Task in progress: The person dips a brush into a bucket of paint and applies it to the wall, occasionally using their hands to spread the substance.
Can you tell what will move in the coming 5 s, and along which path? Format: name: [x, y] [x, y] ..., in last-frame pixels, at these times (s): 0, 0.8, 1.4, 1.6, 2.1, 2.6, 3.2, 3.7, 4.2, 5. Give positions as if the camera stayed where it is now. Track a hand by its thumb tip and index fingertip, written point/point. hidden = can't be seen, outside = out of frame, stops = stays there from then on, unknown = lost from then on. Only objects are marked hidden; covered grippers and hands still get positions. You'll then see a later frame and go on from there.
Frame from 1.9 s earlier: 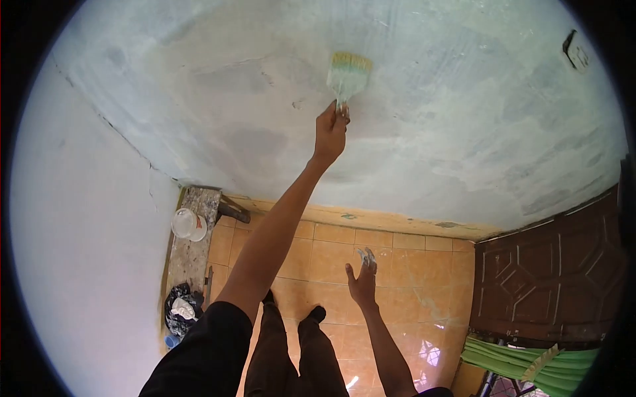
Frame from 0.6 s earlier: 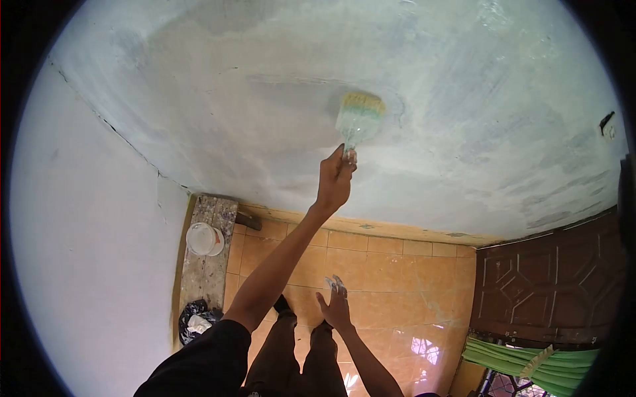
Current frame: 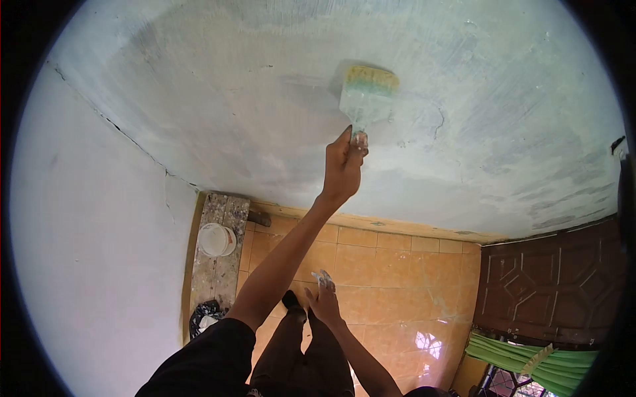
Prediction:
wide pale green paintbrush: [365, 104] [313, 108] [297, 99] [295, 120] [281, 124] [243, 145] [220, 186] [220, 215] [211, 245] [215, 237]
left hand: [360, 141]/[365, 147] [310, 138]/[318, 150] [293, 126]/[299, 134] [289, 141]/[294, 148] [274, 148]/[279, 151] [238, 167]/[251, 176] [198, 211]/[201, 200] [207, 256]/[209, 252] [197, 249]/[196, 248] [193, 241]/[198, 242]
right hand: [305, 289]/[316, 274] [315, 290]/[322, 275] [294, 283]/[302, 269] [285, 282]/[295, 268] [270, 285]/[279, 272] [268, 260]/[275, 255] [224, 215]/[230, 211] [218, 234]/[220, 239] [216, 247]/[225, 243] [217, 239]/[217, 233]

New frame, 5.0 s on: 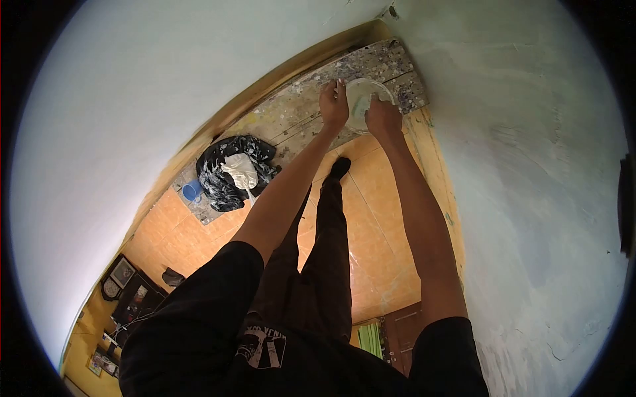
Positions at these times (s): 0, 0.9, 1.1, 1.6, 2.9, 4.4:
wide pale green paintbrush: [369, 104] [362, 102] [362, 104] [363, 106] [372, 106] [562, 327]
left hand: [340, 81]/[342, 85] [337, 83]/[337, 83] [337, 83]/[337, 85] [336, 82]/[337, 83] [338, 84]/[337, 84] [370, 153]/[368, 143]
right hand: [370, 110]/[376, 103] [367, 105]/[370, 99] [368, 105]/[372, 100] [368, 98]/[369, 93] [377, 112]/[385, 99] [531, 349]/[518, 346]

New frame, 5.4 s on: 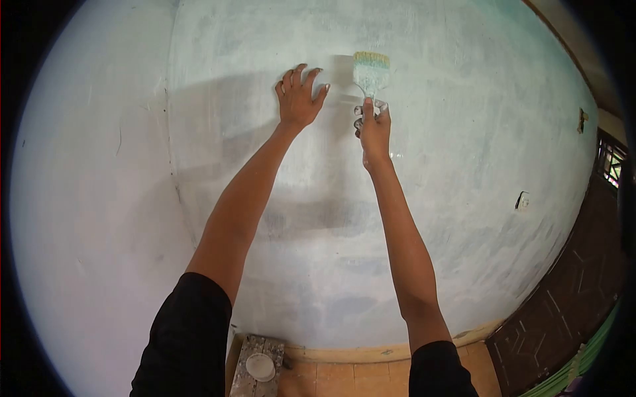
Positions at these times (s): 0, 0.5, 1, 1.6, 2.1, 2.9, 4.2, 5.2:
wide pale green paintbrush: [371, 79] [365, 79] [365, 122] [366, 140] [358, 179] [362, 162] [361, 143] [357, 175]
left hand: [324, 87]/[318, 70] [322, 90]/[316, 74] [318, 89]/[314, 75] [316, 91]/[315, 77] [317, 92]/[316, 77] [320, 98]/[317, 79] stops
right hand: [369, 98]/[365, 106] [367, 93]/[357, 103] [366, 139]/[361, 152] [368, 155]/[364, 171] [361, 188]/[358, 203] [363, 184]/[359, 198] [361, 161]/[355, 176] [357, 193]/[351, 207]

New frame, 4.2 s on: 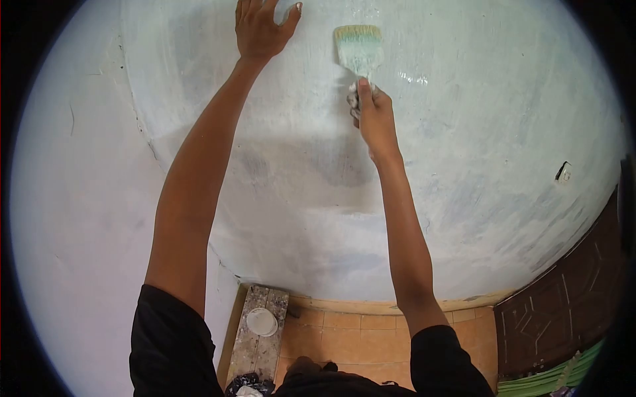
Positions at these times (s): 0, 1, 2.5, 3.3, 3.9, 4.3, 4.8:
wide pale green paintbrush: [361, 58] [358, 106] [347, 174] [322, 102] [325, 127] [327, 129] [336, 146]
left hand: [295, 4]/outside [295, 5]/outside [273, 106]/[267, 86] [231, 87]/[223, 71] [227, 87]/[218, 71] stops
right hand: [361, 85]/[353, 106] [356, 131]/[349, 151] [345, 188]/[339, 204] [323, 132]/[322, 156] [321, 153]/[317, 172] [320, 156]/[317, 175] [330, 170]/[324, 188]

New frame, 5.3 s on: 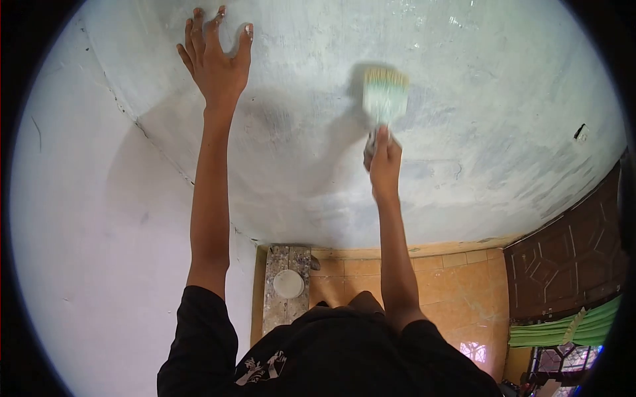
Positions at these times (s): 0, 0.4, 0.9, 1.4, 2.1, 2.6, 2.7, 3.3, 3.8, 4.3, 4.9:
wide pale green paintbrush: [384, 101] [357, 138] [350, 143] [344, 154] [348, 103] [376, 100] [380, 92] [398, 123] [427, 124] [443, 135] [457, 146]
left hand: [253, 28]/[230, 7] [302, 85]/[299, 54] [305, 88]/[300, 57] [305, 88]/[300, 58] [305, 85]/[300, 60] [306, 85]/[300, 61] [309, 85]/[300, 60] [308, 85]/[300, 59] [312, 86]/[302, 59] [357, 160]/[344, 135] [374, 175]/[367, 145]
right hand: [382, 127]/[374, 149] [359, 151]/[352, 171] [353, 160]/[347, 177] [348, 169]/[344, 187] [350, 129]/[346, 150] [373, 130]/[368, 151] [379, 121]/[374, 143] [396, 145]/[390, 162] [426, 147]/[420, 164] [442, 155]/[435, 171] [457, 162]/[451, 177]

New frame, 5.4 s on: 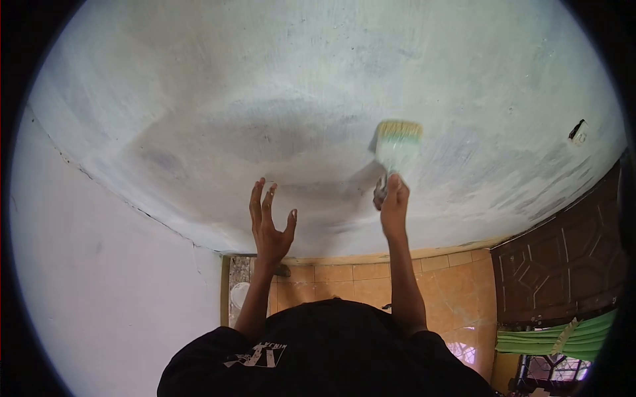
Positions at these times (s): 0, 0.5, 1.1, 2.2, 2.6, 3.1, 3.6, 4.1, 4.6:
wide pale green paintbrush: [396, 152] [392, 159] [387, 182] [428, 192] [442, 174] [455, 166] [459, 169] [462, 168] [465, 167]
left hand: [291, 211]/[276, 185] [307, 231]/[298, 207] [300, 233]/[292, 209] [379, 221]/[380, 203] [385, 218]/[387, 195] [394, 216]/[396, 195] [392, 222]/[395, 203] [392, 214]/[390, 182] [391, 208]/[379, 171]
right hand: [394, 175]/[387, 195] [390, 183]/[384, 203] [388, 198]/[380, 217] [434, 206]/[427, 223] [443, 191]/[435, 207] [456, 183]/[446, 201] [461, 191]/[452, 208] unknown

